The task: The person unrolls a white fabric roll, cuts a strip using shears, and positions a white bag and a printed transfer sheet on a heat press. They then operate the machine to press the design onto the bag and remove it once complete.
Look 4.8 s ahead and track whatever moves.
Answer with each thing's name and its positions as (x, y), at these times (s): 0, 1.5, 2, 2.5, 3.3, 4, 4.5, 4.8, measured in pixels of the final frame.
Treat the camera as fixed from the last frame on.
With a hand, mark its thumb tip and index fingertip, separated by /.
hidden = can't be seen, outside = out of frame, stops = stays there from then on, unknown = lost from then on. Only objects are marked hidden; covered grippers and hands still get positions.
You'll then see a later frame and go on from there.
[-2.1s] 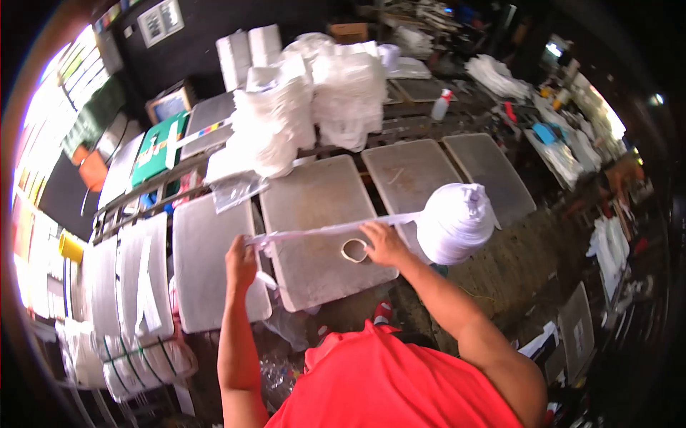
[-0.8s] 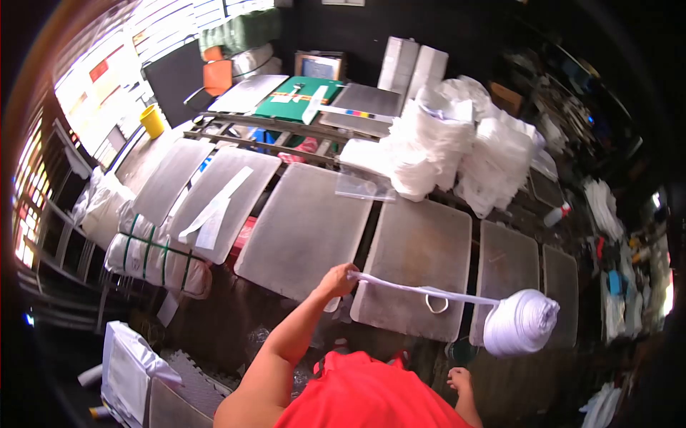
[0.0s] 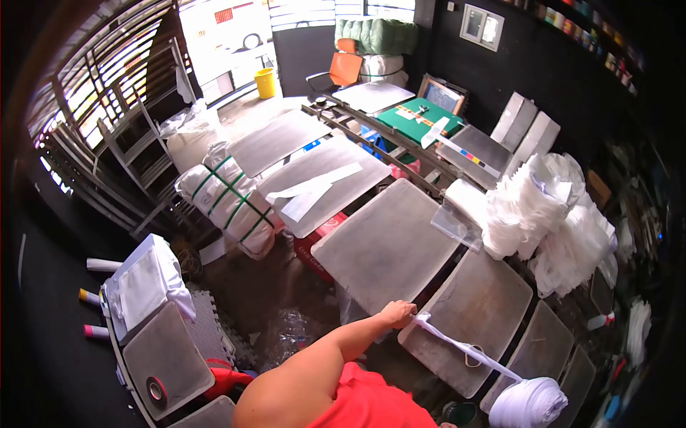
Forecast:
metal shears: (420, 111) (420, 111) (420, 111) (420, 111) (417, 107) (389, 171) (443, 325) (465, 373)
left hand: (410, 314)/(413, 311) (334, 139)/(334, 134) (348, 133)/(347, 131) (347, 137)/(346, 134) (347, 136)/(346, 132) (361, 149)/(364, 149) (411, 329)/(424, 323) (439, 377)/(452, 367)
right hand: (444, 421)/(440, 424) (410, 169)/(411, 174) (414, 121)/(419, 127) (413, 113)/(418, 118) (419, 109)/(419, 111) (406, 181)/(406, 186) (477, 330)/(475, 338) (498, 371)/(490, 380)

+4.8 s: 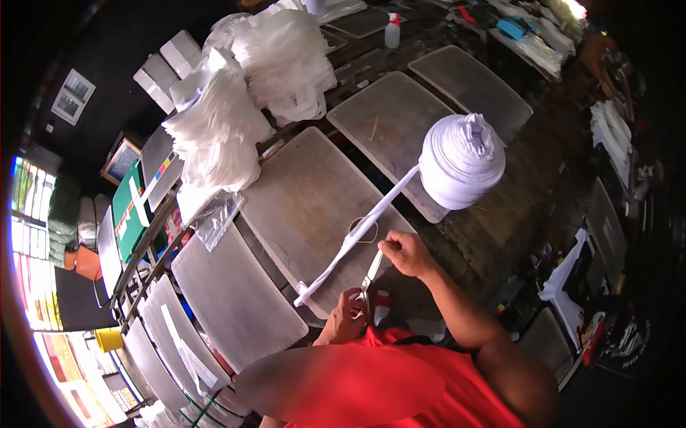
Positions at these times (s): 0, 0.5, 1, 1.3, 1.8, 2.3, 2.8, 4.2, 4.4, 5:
large white fabric roll: (462, 160) (462, 160) (462, 160) (462, 160) (462, 160) (462, 160) (462, 160) (465, 158) (468, 160) (587, 146)
white fabric strip: (348, 244) (354, 240) (356, 243) (357, 242) (354, 246) (346, 242) (283, 253) (306, 256) stops
metal shears: (367, 286) (395, 245) (414, 208) (415, 205) (404, 202) (322, 223) (309, 229) stops
left hand: (365, 310)/(358, 290) (402, 251)/(398, 238) (422, 216)/(414, 190) (424, 228)/(410, 203) (413, 222)/(398, 198) (318, 251)/(310, 233) (314, 258)/(295, 234) (423, 128)/(411, 136) (430, 129)/(435, 140) (557, 113)/(561, 120)
right hand: (378, 240)/(389, 249) (413, 169)/(414, 177) (415, 185)/(414, 189) (415, 185)/(414, 188) (416, 186)/(415, 188) (437, 234)/(435, 233) (462, 269)/(461, 268) (489, 168)/(471, 178) (490, 171)/(477, 182) unknown

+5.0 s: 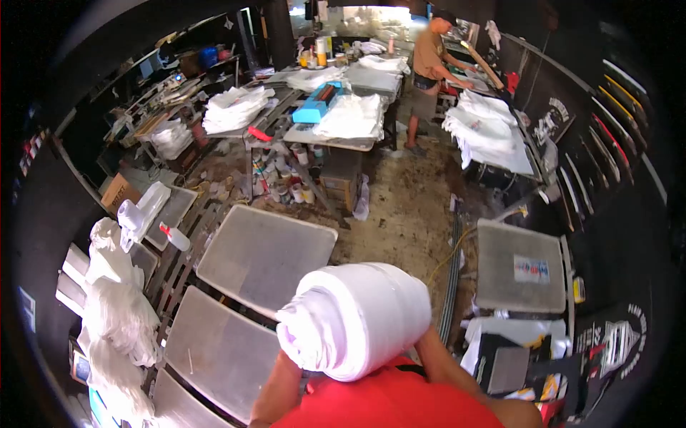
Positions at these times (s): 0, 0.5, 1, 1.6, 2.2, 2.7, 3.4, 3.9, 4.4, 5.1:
large white fabric roll: (356, 319) (427, 221) (392, 135) (329, 112) (250, 114) (232, 110) (164, 139) (148, 175) (157, 188) (151, 196)
left hand: (289, 301)/(313, 291) (377, 193)/(393, 188) (354, 126)/(366, 119) (301, 114)/(313, 111) (229, 119)/(237, 114) (212, 114)/(218, 111) (147, 151)/(149, 146) (141, 178)/(140, 183) (149, 170)/(149, 179) (138, 183)/(141, 191)

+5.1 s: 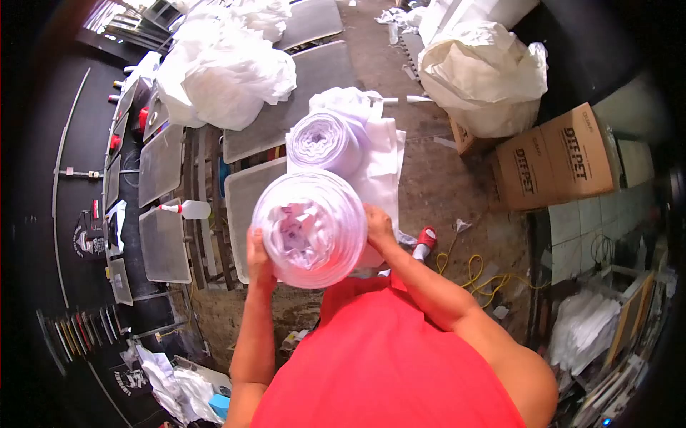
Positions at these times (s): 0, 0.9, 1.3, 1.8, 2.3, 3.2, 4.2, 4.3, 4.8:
large white fabric roll: (310, 228) (334, 223) (339, 216) (348, 209) (326, 213) (317, 213) hidden hidden hidden
left hand: (257, 228)/(268, 219) (265, 226)/(290, 215) (273, 217)/(291, 217) (304, 226)/(298, 224) (269, 211)/(277, 210) (269, 234)/(274, 229) (524, 276)/(524, 274) (534, 291)/(535, 289) (582, 323)/(579, 319)
right hand: (363, 205)/(359, 207) (388, 205)/(369, 201) (389, 198)/(403, 190) (390, 210)/(397, 208) (374, 221)/(381, 209) (437, 270)/(443, 255) (480, 376)/(478, 376) (497, 386)/(492, 388) (584, 364)/(583, 371)

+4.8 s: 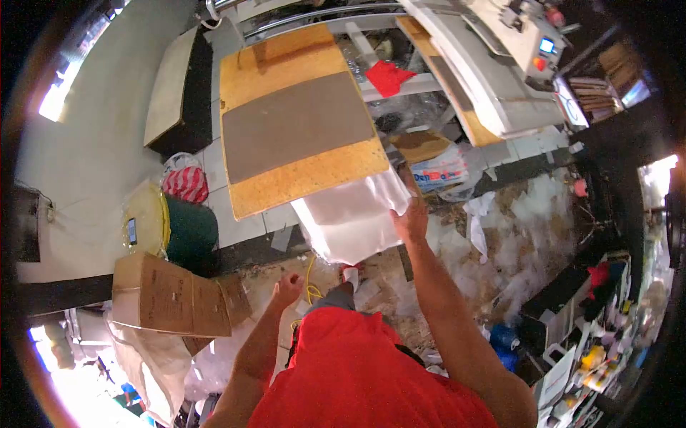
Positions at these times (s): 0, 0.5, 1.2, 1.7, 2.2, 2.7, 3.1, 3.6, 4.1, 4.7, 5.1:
white tote bag: (352, 217) (360, 217) (419, 282) outside (298, 127) stops
left hand: (300, 275)/(298, 279) (320, 241)/(313, 242) (367, 311)/(353, 281) unknown
right hand: (393, 207)/(409, 200) (410, 202)/(417, 198) (503, 282)/(511, 244) unknown

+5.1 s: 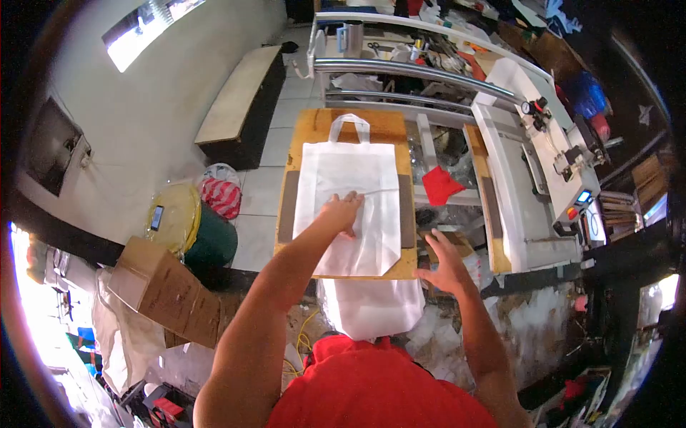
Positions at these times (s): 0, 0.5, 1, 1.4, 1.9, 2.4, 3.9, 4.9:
printed transfer sheet: (457, 275) (457, 275) (457, 275) (457, 275) (457, 272) (462, 300) (340, 201) (340, 201)
left hand: (352, 235)/(362, 193) (360, 251)/(370, 192) (366, 254)/(373, 195) (361, 255)/(365, 196) (364, 254)/(368, 195) (370, 235)/(365, 183) (324, 216)/(323, 201) (320, 212)/(318, 199)
right hand: (414, 274)/(429, 233) (416, 306)/(434, 280) (455, 292)/(460, 292) (465, 287)/(467, 287) (475, 290)/(478, 287) (473, 293)/(473, 286) (366, 217)/(370, 194) (364, 209)/(370, 190)

